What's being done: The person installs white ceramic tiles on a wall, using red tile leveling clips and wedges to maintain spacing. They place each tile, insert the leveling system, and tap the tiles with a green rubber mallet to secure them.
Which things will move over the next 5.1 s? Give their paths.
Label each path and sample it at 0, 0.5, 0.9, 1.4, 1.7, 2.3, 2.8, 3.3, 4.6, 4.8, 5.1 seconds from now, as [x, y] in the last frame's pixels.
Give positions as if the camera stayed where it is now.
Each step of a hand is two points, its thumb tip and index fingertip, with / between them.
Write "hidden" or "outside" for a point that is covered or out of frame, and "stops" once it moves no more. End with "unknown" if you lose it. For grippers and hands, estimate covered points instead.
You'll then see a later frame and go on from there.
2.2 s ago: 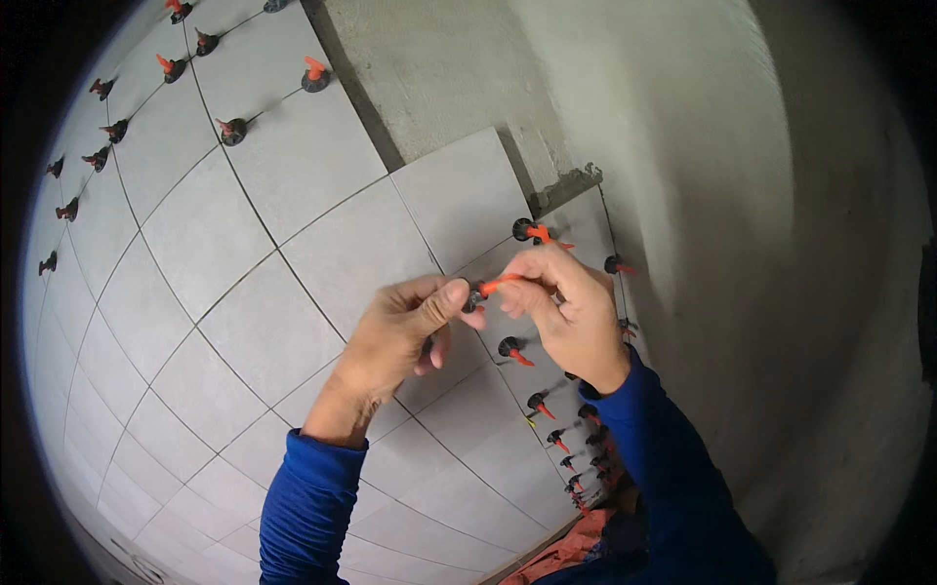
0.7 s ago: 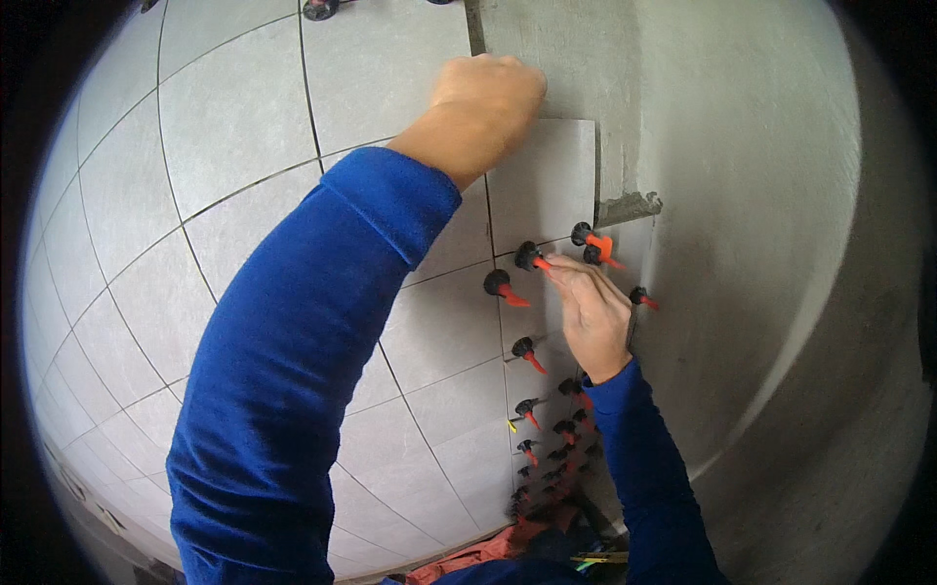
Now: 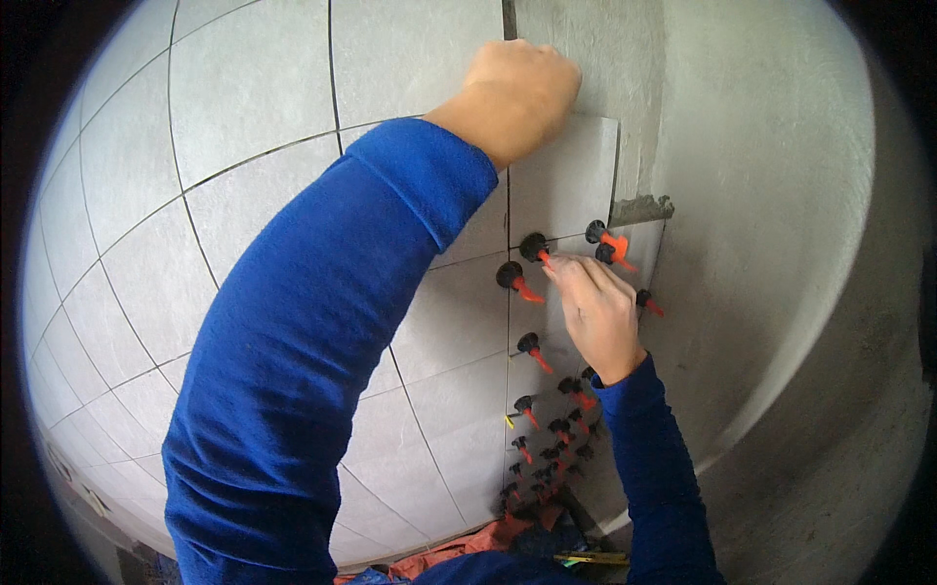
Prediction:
dull red tile leveler with black cap: hidden hidden hidden hidden hidden hidden hidden hidden [554, 223] [554, 160] [527, 139]
left hand: [536, 124]/[532, 93] [531, 121]/[524, 89] [513, 246]/[516, 230] [509, 241]/[509, 229] [525, 256]/[528, 241] [519, 248]/[526, 228] [521, 255]/[515, 241] [522, 249]/[522, 243] [531, 153]/[531, 129] [473, 93]/[492, 81] [485, 96]/[508, 95]
right hand: [559, 272]/[558, 265] [545, 259]/[552, 257] [542, 259]/[552, 258] [542, 259]/[553, 259] [538, 257]/[553, 257] [538, 257]/[546, 256] [539, 253]/[549, 255] [535, 259]/[548, 257] [547, 229]/[555, 200] [565, 170]/[563, 156] [543, 148]/[543, 137]

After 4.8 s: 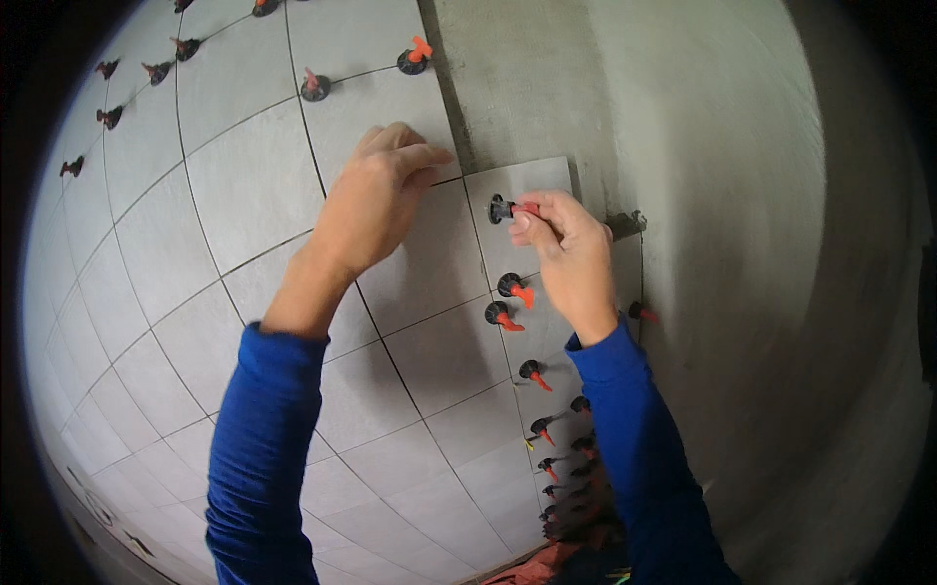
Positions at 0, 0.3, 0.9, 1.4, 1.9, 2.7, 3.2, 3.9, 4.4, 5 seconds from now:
dull red tile leveler with black cap: [511, 209] [489, 195] [555, 167] [577, 176] [573, 194] [537, 178] [558, 173] [627, 179] [549, 162] [551, 163]
left hand: [430, 172]/[444, 156] [445, 167]/[465, 160] [474, 179]/[465, 165] [466, 178]/[455, 166] [468, 207]/[460, 175] [467, 204]/[461, 169] [466, 179]/[461, 162] [451, 188]/[452, 169] [463, 193]/[453, 182] [470, 192]/[461, 181]
right hand: [521, 216]/[519, 204] [502, 200]/[502, 190] [556, 168]/[562, 167] [586, 183]/[587, 177] [578, 216]/[576, 193] [521, 269]/[530, 184] [537, 254]/[555, 182] [631, 191]/[632, 178] [558, 161]/[561, 157] [562, 160]/[563, 160]

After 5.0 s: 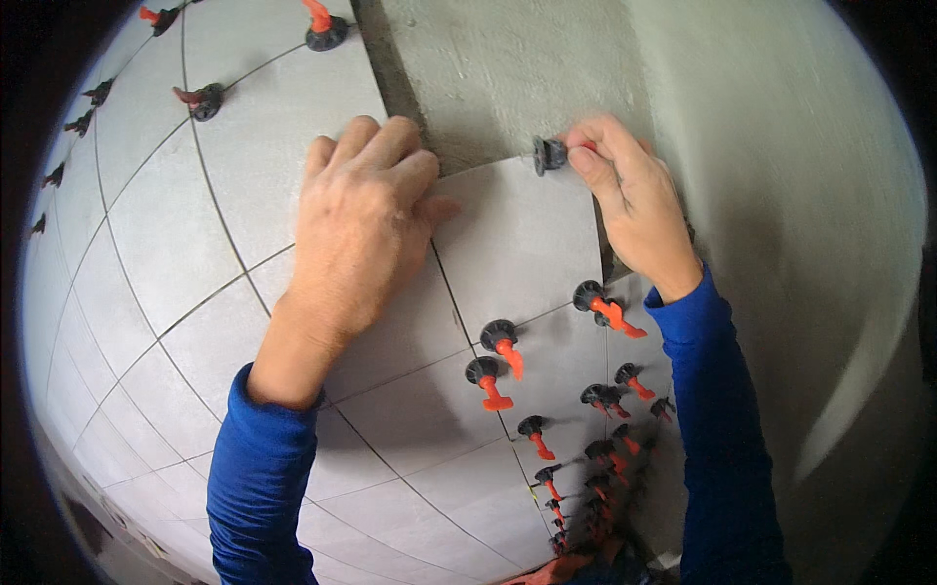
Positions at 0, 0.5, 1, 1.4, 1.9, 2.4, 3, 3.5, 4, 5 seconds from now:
dull red tile leveler with black cap: [558, 154] [555, 159] [641, 127] [735, 308] [712, 311] [693, 314] hidden hidden hidden [646, 330]
left hand: [438, 204]/[421, 191] [309, 268]/[319, 251] [379, 371]/[373, 359] [546, 507]/[547, 493] [576, 343]/[593, 337] [510, 520]/[509, 513] [404, 517]/[395, 498] [370, 473]/[364, 466] [366, 455]/[363, 454] [566, 329]/[596, 333]
right hand: [573, 150]/[576, 148] [575, 154]/[573, 151] [659, 140]/[660, 132] [756, 278]/[744, 278] [640, 271]/[632, 254] [658, 296]/[651, 278] [705, 357]/[710, 332] [605, 310]/[592, 285] [607, 295]/[607, 286] [598, 343]/[616, 307]

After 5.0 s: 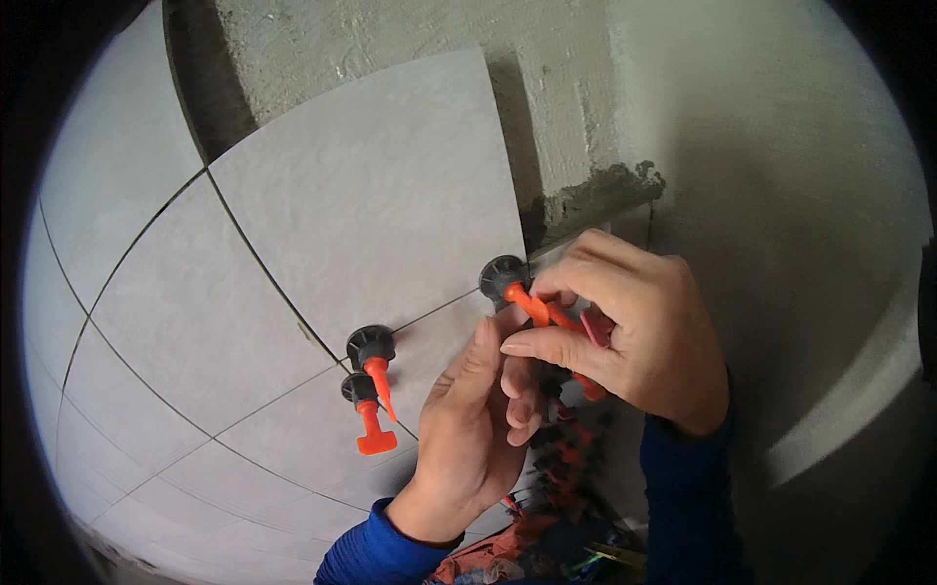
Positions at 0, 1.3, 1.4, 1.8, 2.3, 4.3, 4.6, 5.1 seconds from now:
dull red tile leveler with black cap: [593, 326] hidden hidden hidden hidden [569, 288] [455, 395] [433, 383]
orange tile leveler with black cap: [514, 290] [526, 273] [525, 274] [525, 275] [527, 274] [518, 284] stops
left hand: [477, 322]/[522, 324] [516, 270]/[539, 268] [514, 267]/[541, 262] [503, 254]/[520, 277] [497, 255]/[523, 295] [301, 279]/[263, 131] [307, 278]/[268, 147] [360, 362]/[372, 325]
right hand: [522, 344]/[549, 291] [546, 296]/[554, 254] [550, 296]/[574, 274] [548, 290]/[573, 275] [553, 287]/[554, 239] [516, 289]/[546, 216] [395, 395]/[431, 347] [394, 368]/[411, 347]

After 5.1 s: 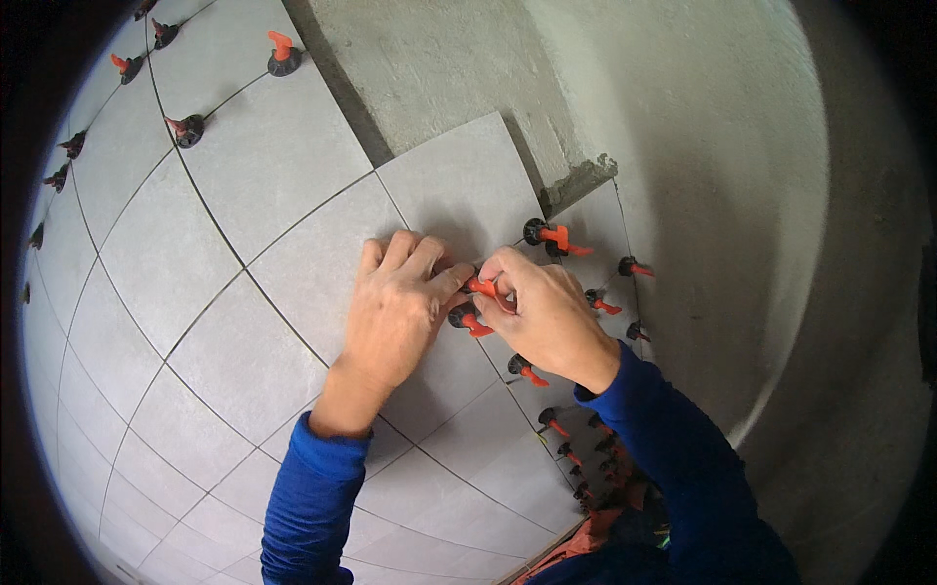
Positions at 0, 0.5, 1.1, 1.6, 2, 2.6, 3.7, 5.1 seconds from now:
left hand: [456, 300]/[464, 269] [446, 276]/[459, 250] [389, 234]/[377, 154] [391, 228]/[375, 166] [397, 227]/[379, 164] [400, 219]/[393, 161] [319, 349]/[305, 303] [438, 382]/[417, 320]
right hand: [479, 301]/[489, 282] [496, 281]/[503, 251] [529, 218]/[538, 203] [526, 211]/[539, 208] [527, 208]/[535, 207] [555, 212]/[584, 219] [747, 352]/[756, 344] [736, 273]/[759, 253]

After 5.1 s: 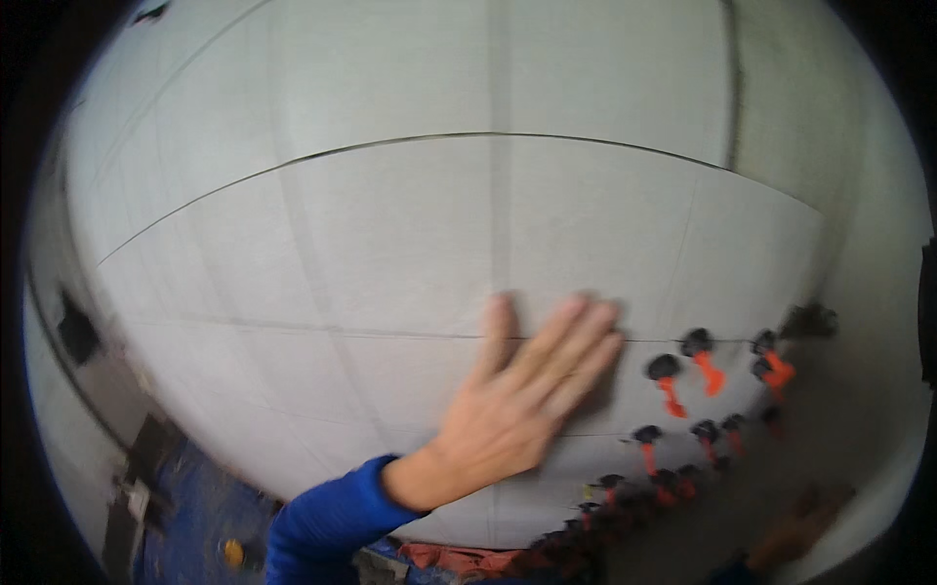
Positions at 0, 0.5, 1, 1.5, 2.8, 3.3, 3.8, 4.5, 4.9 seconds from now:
dull red tile leveler with black cap: hidden hidden hidden hidden [476, 557] [696, 506] hidden hidden hidden
left hand: [569, 401]/[606, 333] [672, 340]/[711, 290] [586, 427]/[585, 416] [436, 550]/[422, 547] [442, 551]/[449, 549] [604, 412]/[623, 400] [746, 329]/[763, 320] [742, 339]/[748, 321] [738, 339]/[745, 321]

